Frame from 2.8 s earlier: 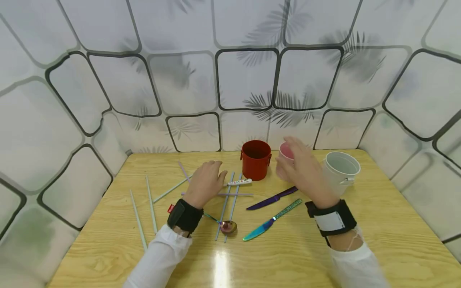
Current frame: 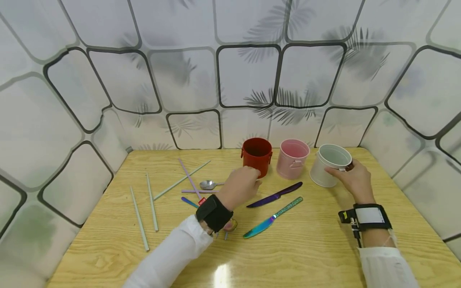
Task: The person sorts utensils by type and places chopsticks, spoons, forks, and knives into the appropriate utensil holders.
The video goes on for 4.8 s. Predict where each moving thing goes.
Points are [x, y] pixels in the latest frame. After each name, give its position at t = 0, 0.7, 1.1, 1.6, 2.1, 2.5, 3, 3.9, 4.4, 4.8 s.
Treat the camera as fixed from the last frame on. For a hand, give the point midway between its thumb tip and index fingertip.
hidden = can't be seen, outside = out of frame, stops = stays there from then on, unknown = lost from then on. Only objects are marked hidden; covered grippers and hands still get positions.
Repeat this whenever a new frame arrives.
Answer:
purple knife: [275, 195] [275, 195] [275, 195] [275, 195] [295, 186] [295, 186] [296, 187] [298, 189] [298, 190] [303, 184]
left hand: [260, 184] [285, 191] [288, 193] [294, 194] [288, 190] [288, 189] [289, 188] [291, 191] [292, 190] [296, 184]

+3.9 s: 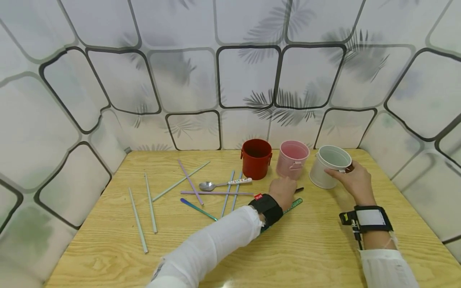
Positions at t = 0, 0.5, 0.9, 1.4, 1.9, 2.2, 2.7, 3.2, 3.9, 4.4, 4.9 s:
purple knife: [297, 190] [298, 191] [303, 185] [312, 168] [317, 156] [320, 151] [326, 144] [334, 138] [333, 150] [331, 152] [333, 157]
left hand: [291, 193] [291, 191] [296, 185] [308, 172] [317, 159] [322, 154] [330, 145] [340, 137] [340, 149] [337, 153] [334, 159]

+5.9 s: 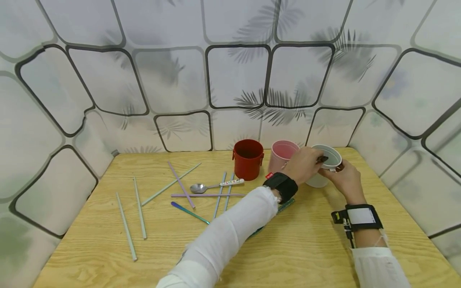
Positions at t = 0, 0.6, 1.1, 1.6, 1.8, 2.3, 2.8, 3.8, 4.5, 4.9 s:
iridescent blue-green knife: [281, 209] [281, 209] [281, 209] [281, 209] [281, 209] [281, 209] [281, 209] [290, 205] [292, 203] [294, 202]
left hand: [322, 162] [318, 161] [306, 160] [289, 171] [285, 176] [278, 194] [278, 202] [285, 204] stops

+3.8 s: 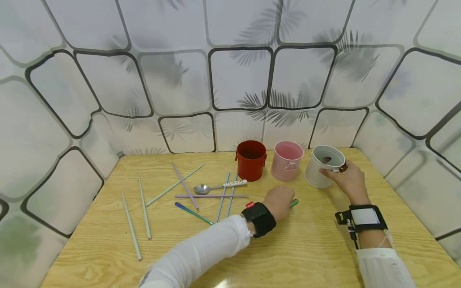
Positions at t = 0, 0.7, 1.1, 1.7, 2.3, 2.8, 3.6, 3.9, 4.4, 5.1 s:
iridescent blue-green knife: [292, 204] [294, 202] [296, 202] [302, 187] [309, 150] [304, 130] [305, 127] [313, 138] [322, 149] [323, 155]
left hand: [288, 205] [289, 204] [289, 204] [296, 191] [308, 154] [302, 131] [305, 120] [314, 131] [323, 144] [324, 156]

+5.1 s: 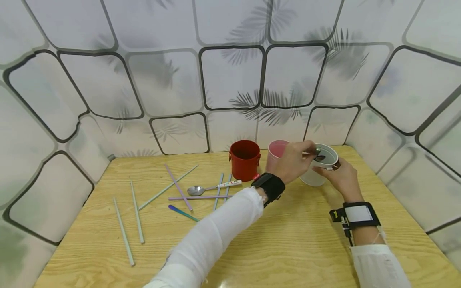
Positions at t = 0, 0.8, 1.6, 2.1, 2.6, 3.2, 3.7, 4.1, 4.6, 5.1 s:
left hand: [317, 154] [317, 154] [317, 156] [292, 139] [241, 136] [221, 136] [216, 137] [213, 137] [214, 139] [215, 143]
right hand: [320, 162] [320, 161] [320, 161] [320, 162] [320, 162] [334, 149] [304, 146] [288, 151] [286, 155] [283, 156]

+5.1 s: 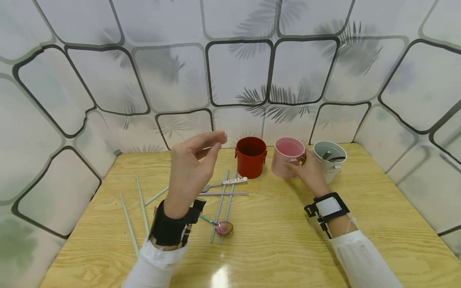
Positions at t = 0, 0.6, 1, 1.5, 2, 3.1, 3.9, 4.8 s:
silver spoon with white patterned handle: [222, 183] [222, 183] [222, 183] [222, 183] [222, 183] [232, 181] [231, 181] [232, 172]
left hand: [223, 141] [223, 149] [223, 150] [229, 166] [224, 178] [226, 180] [226, 182] [228, 173]

